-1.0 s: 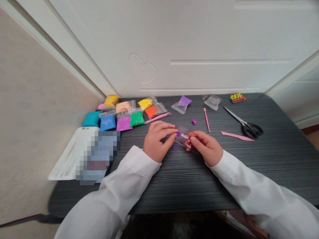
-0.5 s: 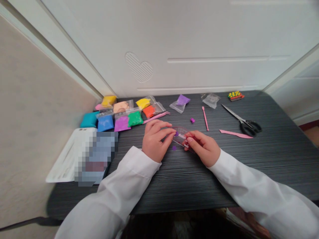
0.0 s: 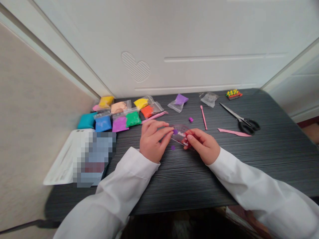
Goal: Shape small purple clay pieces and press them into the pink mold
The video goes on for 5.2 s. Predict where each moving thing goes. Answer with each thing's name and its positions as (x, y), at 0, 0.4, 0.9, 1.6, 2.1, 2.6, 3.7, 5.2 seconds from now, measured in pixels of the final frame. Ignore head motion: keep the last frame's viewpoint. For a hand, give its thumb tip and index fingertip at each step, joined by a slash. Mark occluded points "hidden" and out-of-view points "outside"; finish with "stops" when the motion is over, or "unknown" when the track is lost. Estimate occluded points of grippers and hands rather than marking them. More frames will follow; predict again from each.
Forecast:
clear pink plastic protractor: (180, 134) (180, 134) (180, 135) (180, 134) (179, 136) (180, 135) (180, 135) (197, 136)
right hand: (189, 137)/(185, 137) (189, 137)/(185, 136) (188, 140)/(183, 138) (189, 139)/(184, 137) (188, 142)/(182, 138) (189, 140)/(185, 137) (189, 141)/(185, 138) (206, 147)/(199, 136)

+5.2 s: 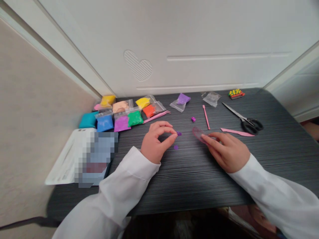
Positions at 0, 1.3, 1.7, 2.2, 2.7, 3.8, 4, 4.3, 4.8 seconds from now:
clear pink plastic protractor: (199, 135) (207, 134) stops
flat purple clay disc: (179, 134) (184, 139) (182, 139) (181, 138) (182, 139) (178, 147) stops
left hand: (175, 136)/(176, 135) (178, 141)/(180, 136) (181, 143)/(181, 140) (181, 143)/(181, 139) (181, 143)/(180, 141) (168, 133)/(168, 133) (168, 133)/(168, 133) (167, 139)/(169, 138) (166, 137)/(168, 136)
right hand: (209, 147)/(201, 136) (187, 138)/(186, 139) (184, 139)/(185, 139) (185, 140)/(185, 140) (185, 141)/(183, 138) (182, 147)/(181, 147) (181, 147)/(180, 147) (183, 146)/(183, 146) (183, 149)/(182, 149)

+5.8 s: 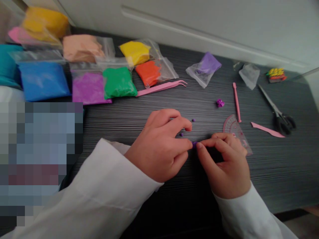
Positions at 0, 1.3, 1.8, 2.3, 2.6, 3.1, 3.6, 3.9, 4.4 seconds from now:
left hand: (186, 146)/(187, 151) (189, 148)/(192, 148) (186, 146)/(193, 148) (189, 146)/(192, 144) stops
right hand: (199, 148)/(200, 146) (200, 146)/(203, 147) (212, 154)/(208, 144) (203, 151)/(197, 139) (201, 150)/(195, 140) stops

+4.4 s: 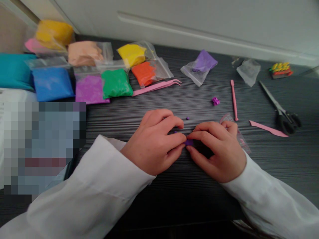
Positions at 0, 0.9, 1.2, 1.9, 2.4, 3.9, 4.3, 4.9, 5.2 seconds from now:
tiny purple clay piece: (175, 133) (175, 133) (175, 133) (175, 133) (175, 133) (175, 133) (177, 133) (187, 123) hidden
left hand: (182, 144)/(184, 142) (182, 144)/(184, 142) (183, 144)/(184, 142) (182, 144)/(184, 142) (182, 144)/(184, 142) (170, 129)/(172, 120) (176, 135)/(178, 131) (187, 127)/(186, 115) (206, 126)/(198, 126)
right hand: (193, 147)/(189, 139) (194, 147)/(189, 142) (196, 147)/(189, 141) (197, 146)/(190, 141) (198, 146)/(190, 140) (206, 143)/(200, 139) (215, 136)/(209, 133) (233, 129)/(227, 123) (231, 132)/(227, 122)

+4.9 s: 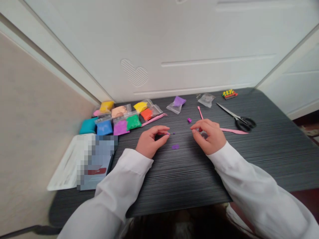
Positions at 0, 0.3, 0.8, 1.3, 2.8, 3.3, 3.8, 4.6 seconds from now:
left hand: (169, 136)/(169, 131) (177, 133)/(176, 135) (177, 135)/(179, 132) (174, 132)/(171, 129) (172, 134)/(172, 130) (169, 131)/(171, 130) stops
right hand: (195, 133)/(191, 130) (192, 134)/(189, 129) (190, 135)/(188, 131) (199, 126)/(195, 123) (189, 138)/(186, 136) (186, 139)/(183, 137) (188, 143)/(182, 137) (188, 147)/(182, 139)

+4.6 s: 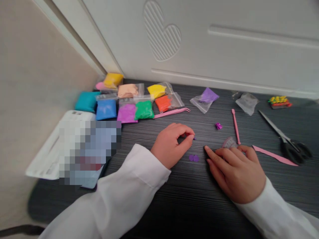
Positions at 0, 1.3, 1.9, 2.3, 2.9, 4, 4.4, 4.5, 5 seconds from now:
clear pink plastic protractor: (230, 144) (230, 144) (230, 144) (230, 144) (231, 152) (228, 153) (230, 153) (229, 154) (230, 155)
right hand: (210, 162)/(204, 149) (210, 161)/(204, 149) (211, 157)/(207, 151) (213, 156)/(209, 151) (235, 176)/(233, 161) (229, 166)/(236, 156) (233, 168)/(236, 152) (232, 170)/(237, 153) (229, 173)/(235, 156)

